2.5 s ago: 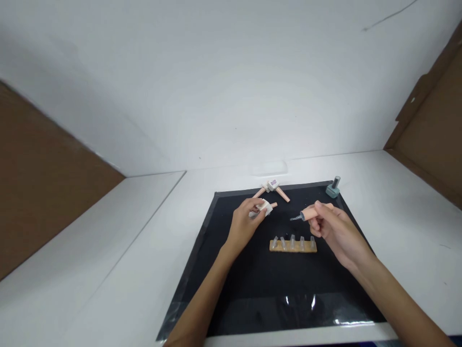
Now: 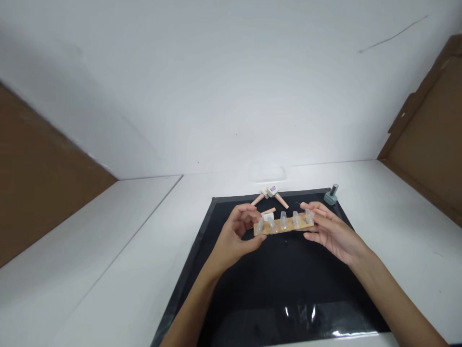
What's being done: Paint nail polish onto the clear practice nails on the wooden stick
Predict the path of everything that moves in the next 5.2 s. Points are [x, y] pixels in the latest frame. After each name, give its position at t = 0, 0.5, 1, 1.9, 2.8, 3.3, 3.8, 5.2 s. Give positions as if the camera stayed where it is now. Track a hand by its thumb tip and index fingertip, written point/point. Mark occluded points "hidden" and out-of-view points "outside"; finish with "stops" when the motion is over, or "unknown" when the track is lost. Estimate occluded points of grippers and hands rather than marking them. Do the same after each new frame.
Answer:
wooden stick with clear practice nails: [284, 225] [262, 241] [257, 243] [260, 248] [260, 251] [260, 253] [262, 254] [267, 261]
peach-handled nail polish brush: [312, 208] [297, 219] [311, 216] [305, 231] [306, 237] [315, 230] [310, 244] [309, 255]
left hand: [266, 232]/[255, 212] [274, 244]/[275, 237] [279, 247]/[272, 245] [279, 251]/[271, 254] [277, 258]/[270, 259] [280, 260]/[271, 260] [281, 262]/[271, 262] [277, 273]/[274, 266]
right hand: [307, 212]/[308, 209] [292, 225]/[298, 225] [302, 217]/[300, 215] [305, 232]/[300, 239] [304, 242]/[297, 247] [317, 235]/[306, 230] [303, 247]/[302, 249] [295, 251]/[300, 260]

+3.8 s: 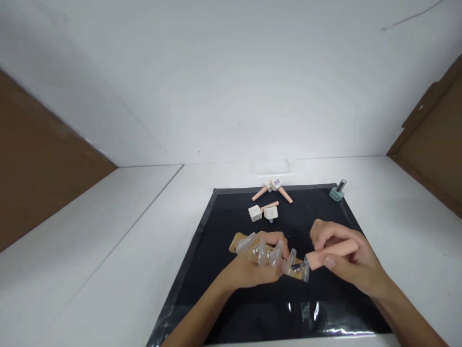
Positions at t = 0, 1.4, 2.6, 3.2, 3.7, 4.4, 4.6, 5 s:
peach-handled nail polish brush: [330, 254] [327, 265] [320, 252] [315, 250] [321, 257] [325, 255] [336, 246] [330, 245]
left hand: [291, 268]/[279, 266] [284, 277]/[281, 270] [285, 271]/[279, 268] [283, 270]/[277, 267] [287, 268]/[270, 263] [290, 267]/[274, 267] [290, 269]/[276, 268] [291, 279]/[282, 276]
right hand: [322, 258]/[319, 258] [310, 260]/[317, 270] [321, 249]/[309, 256] [312, 244]/[308, 252] [317, 262]/[311, 264] [320, 260]/[312, 267] [337, 254]/[328, 251] [327, 255]/[318, 260]

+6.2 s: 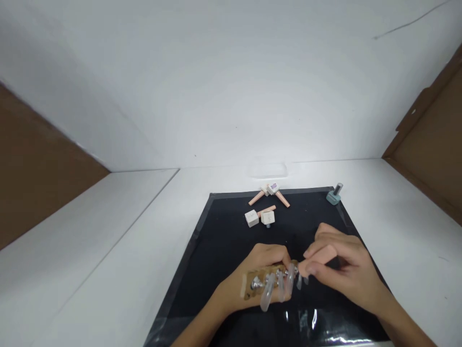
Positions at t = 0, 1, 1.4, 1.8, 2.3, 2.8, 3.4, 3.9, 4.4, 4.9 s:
wooden stick with clear practice nails: [274, 280] [274, 275] [273, 276] [273, 276] [269, 273] [271, 274] [274, 272] [269, 256] [273, 262] [273, 264]
peach-handled nail polish brush: [316, 260] [320, 248] [320, 250] [321, 254] [324, 246] [329, 247] [324, 253] [326, 241] [323, 254] [327, 256]
left hand: [290, 288]/[286, 283] [286, 285]/[284, 282] [286, 283]/[284, 282] [287, 283]/[283, 282] [289, 284]/[279, 282] [296, 289]/[276, 282] [295, 284]/[282, 280] [291, 258]/[275, 259] [292, 270]/[277, 267] [294, 272]/[277, 272]
right hand: [305, 261]/[311, 277] [308, 246]/[313, 262] [309, 247]/[314, 268] [308, 250]/[314, 270] [318, 244]/[319, 261] [325, 245]/[323, 260] [314, 248]/[319, 262] [317, 248]/[318, 238] [310, 255]/[310, 261] [312, 258]/[314, 261]

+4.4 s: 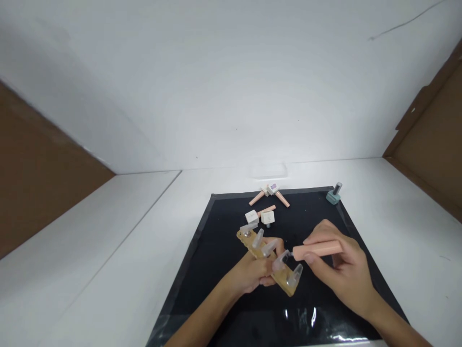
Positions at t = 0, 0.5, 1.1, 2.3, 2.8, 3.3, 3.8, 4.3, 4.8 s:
wooden stick with clear practice nails: [269, 259] [269, 261] [272, 263] [271, 263] [274, 262] [271, 266] [275, 268] [270, 272] [271, 281]
peach-handled nail polish brush: [315, 250] [319, 251] [313, 255] [317, 252] [312, 256] [315, 254] [328, 237] [320, 263] [321, 246]
left hand: [286, 266]/[273, 264] [289, 269]/[273, 269] [281, 265]/[272, 264] [270, 264]/[272, 265] [274, 264]/[281, 262] [271, 267]/[278, 266] [293, 274]/[278, 271] [291, 276]/[283, 279] [287, 282]/[282, 285]
right hand: [303, 251]/[302, 257] [305, 254]/[305, 257] [301, 261]/[299, 254] [306, 259]/[304, 250] [300, 259]/[298, 254] [302, 253]/[302, 256] [318, 239]/[318, 248] [307, 265]/[314, 276] [311, 242]/[314, 259]

